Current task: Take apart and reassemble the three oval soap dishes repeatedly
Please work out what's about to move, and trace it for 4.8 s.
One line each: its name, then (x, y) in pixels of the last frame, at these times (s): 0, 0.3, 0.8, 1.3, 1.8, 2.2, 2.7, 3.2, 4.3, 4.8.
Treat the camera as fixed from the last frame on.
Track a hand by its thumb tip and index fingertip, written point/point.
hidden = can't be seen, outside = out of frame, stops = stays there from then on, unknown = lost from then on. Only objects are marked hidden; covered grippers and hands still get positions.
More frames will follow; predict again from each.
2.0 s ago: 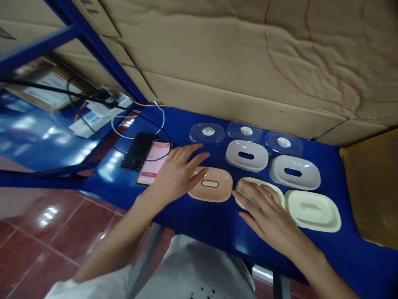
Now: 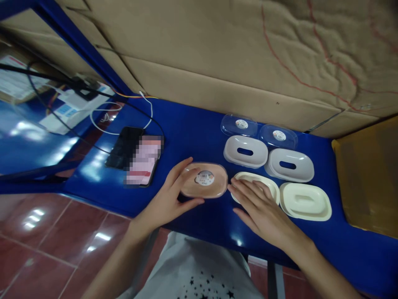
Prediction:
peach slotted soap tray: (204, 182) (204, 182) (203, 182) (204, 183) (195, 138) (194, 133) stops
clear lid with sticker: (204, 179) (204, 179) (204, 180) (204, 181) (195, 133) (195, 129) stops
grey slotted soap tray: (246, 152) (246, 152) (246, 152) (246, 152) (246, 152) (246, 152) (246, 152) (246, 152) (235, 170) (235, 171)
cream soap dish base: (255, 190) (255, 190) (255, 190) (255, 190) (255, 190) (255, 191) (234, 183) (237, 185) (235, 176) (236, 176)
left hand: (201, 199)/(200, 169) (201, 200)/(199, 168) (201, 201)/(200, 173) (199, 199)/(201, 179) (208, 155)/(217, 144) (229, 164)/(233, 158) (224, 189)/(233, 173) (220, 193)/(230, 173) (221, 182)/(230, 165) (222, 186)/(233, 164)
right hand: (237, 207)/(226, 187) (237, 208)/(225, 189) (236, 210)/(223, 191) (237, 210)/(222, 193) (243, 202)/(233, 187) (251, 192)/(246, 180) (243, 202)/(237, 196) (257, 180)/(253, 167) (251, 195)/(238, 193) (247, 195)/(239, 187)

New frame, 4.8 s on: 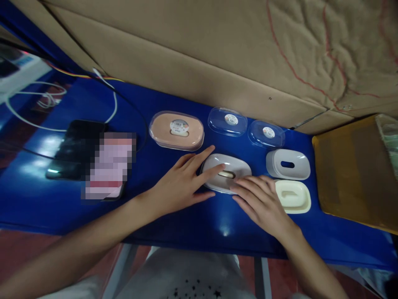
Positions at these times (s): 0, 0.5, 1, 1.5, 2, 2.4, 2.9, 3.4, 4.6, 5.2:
clear lid with sticker: (228, 122) (228, 122) (228, 122) (231, 124) (235, 127) (226, 161) (228, 175) (227, 176) (218, 162) (208, 135)
grey slotted soap tray: (226, 174) (226, 174) (224, 176) (223, 176) (223, 176) (225, 177) (227, 179) (226, 178) (217, 165) (207, 138)
cream soap dish base: (290, 196) (290, 196) (290, 196) (290, 196) (290, 196) (290, 196) (290, 196) (290, 196) (286, 197) (253, 183)
left hand: (211, 189)/(224, 166) (210, 186)/(217, 173) (213, 192)/(218, 169) (225, 142)/(237, 117) (231, 144)/(240, 111) (216, 180)/(227, 146) (222, 195)/(234, 168) (217, 192)/(227, 174) (204, 177)/(217, 165) (217, 198)/(233, 190)
right hand: (238, 197)/(230, 190) (239, 195)/(228, 190) (232, 201)/(227, 190) (235, 201)/(231, 180) (238, 197)/(234, 176) (241, 202)/(236, 191) (238, 195)/(238, 176) (240, 196)/(238, 179) (277, 184)/(277, 184) (273, 177)/(273, 163)

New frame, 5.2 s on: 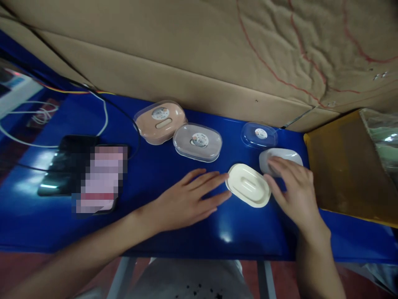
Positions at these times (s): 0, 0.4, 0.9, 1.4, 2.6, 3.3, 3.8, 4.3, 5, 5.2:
clear lid with sticker: (259, 135) (259, 135) (259, 135) (259, 135) (259, 135) (259, 135) (259, 135) (258, 137) (227, 175) (224, 175)
grey slotted soap tray: (280, 163) (269, 164) (265, 164) (238, 183) (232, 199) (224, 181) (224, 179) stops
cream soap dish base: (248, 185) (241, 189) (229, 189) (230, 205) (231, 201) (224, 182) (224, 179) (224, 181) hidden hidden
left hand: (211, 202)/(227, 193) (219, 208)/(230, 200) (214, 199)/(208, 199) (219, 200)/(229, 183) (209, 207)/(217, 199) (209, 192)/(213, 184) (213, 202)/(217, 183) (208, 195)/(210, 186) (208, 188)/(213, 171) (208, 188)/(214, 172)
right hand: (267, 178)/(265, 164) (260, 181)/(255, 166) (261, 180)/(258, 173) (231, 203)/(225, 196) (260, 190)/(250, 177) (241, 202)/(234, 182) (244, 181)/(240, 162) (255, 157)/(259, 138) (229, 197)/(227, 172) (227, 196)/(224, 173)

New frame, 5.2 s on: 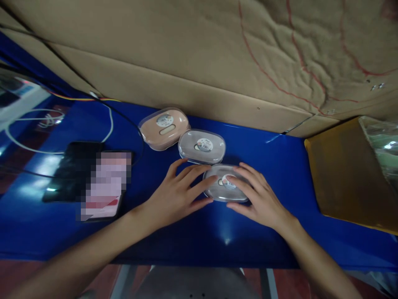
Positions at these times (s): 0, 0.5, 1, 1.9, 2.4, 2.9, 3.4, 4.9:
clear lid with sticker: (203, 145) (203, 145) (203, 145) (217, 182) (201, 155) (203, 159) (201, 145) (201, 145)
clear lid with sticker: (226, 181) (226, 183) (231, 182) (261, 154) stops
grey slotted soap tray: (201, 148) (201, 148) (201, 148) (216, 185) (212, 194) (213, 207) (219, 191) (212, 173)
grey slotted soap tray: (225, 184) (225, 185) (230, 185) (259, 159) stops
cream soap dish base: hidden hidden hidden hidden (212, 194) (213, 207) (218, 193) (209, 220)
left hand: (211, 194)/(217, 178) (210, 196)/(214, 180) (211, 194)/(218, 177) (212, 203)/(217, 177) (200, 171)/(196, 146) (199, 176)/(204, 156) (212, 214)/(219, 195) (208, 189)/(211, 183)
right hand: (229, 202)/(227, 180) (229, 202)/(225, 182) (236, 201)/(232, 179) (234, 205)/(230, 176) (228, 210)/(220, 201) (225, 230)/(220, 219) (230, 214)/(227, 204) (217, 249)/(221, 237)

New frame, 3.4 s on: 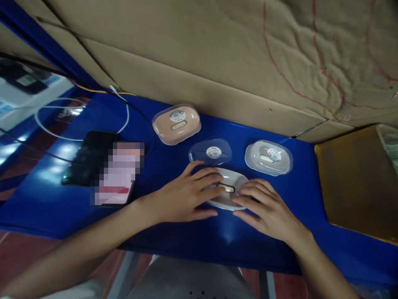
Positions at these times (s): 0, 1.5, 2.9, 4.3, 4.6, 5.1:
clear lid with sticker: (270, 155) (270, 155) (266, 143) (260, 139) stops
grey slotted soap tray: (225, 189) (220, 170) (219, 172) stops
grey slotted soap tray: (268, 159) (268, 159) (268, 159) (265, 181) (265, 180) (271, 154)
cream soap dish base: (225, 190) (214, 216) stops
left hand: (218, 210)/(225, 192) (215, 185)/(219, 179) (216, 193)/(220, 187) (217, 196)/(221, 190) stops
right hand: (236, 212)/(233, 202) (220, 245)/(225, 234) (267, 154)/(269, 141) (258, 195)/(256, 184) (259, 195)/(256, 182) (263, 168)/(261, 159)

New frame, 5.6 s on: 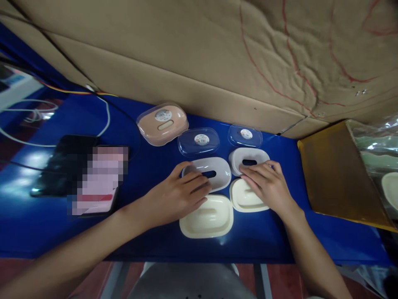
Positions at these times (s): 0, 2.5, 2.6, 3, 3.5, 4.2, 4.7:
clear lid with sticker: (163, 119) (179, 129) (180, 130) (180, 121) (177, 122) (173, 124) (174, 124)
clear lid with sticker: (199, 141) (199, 141) (199, 141) (213, 140) (219, 132) stops
clear lid with sticker: (246, 136) (246, 136) (246, 136) (246, 136) (246, 136) (252, 138) (253, 139)
grey slotted soap tray: (208, 174) (211, 193) stops
grey slotted soap tray: (249, 162) (253, 167) (253, 168) (256, 168) stops
left hand: (206, 195)/(212, 190) (182, 145)/(183, 124) (183, 147)/(184, 125) (184, 133)/(182, 114) unknown
right hand: (245, 176)/(239, 170) (247, 180)/(242, 175) (247, 180)/(243, 174) (221, 158)/(214, 146) (220, 148)/(215, 133) (241, 146)/(237, 135) (233, 152)/(230, 139)

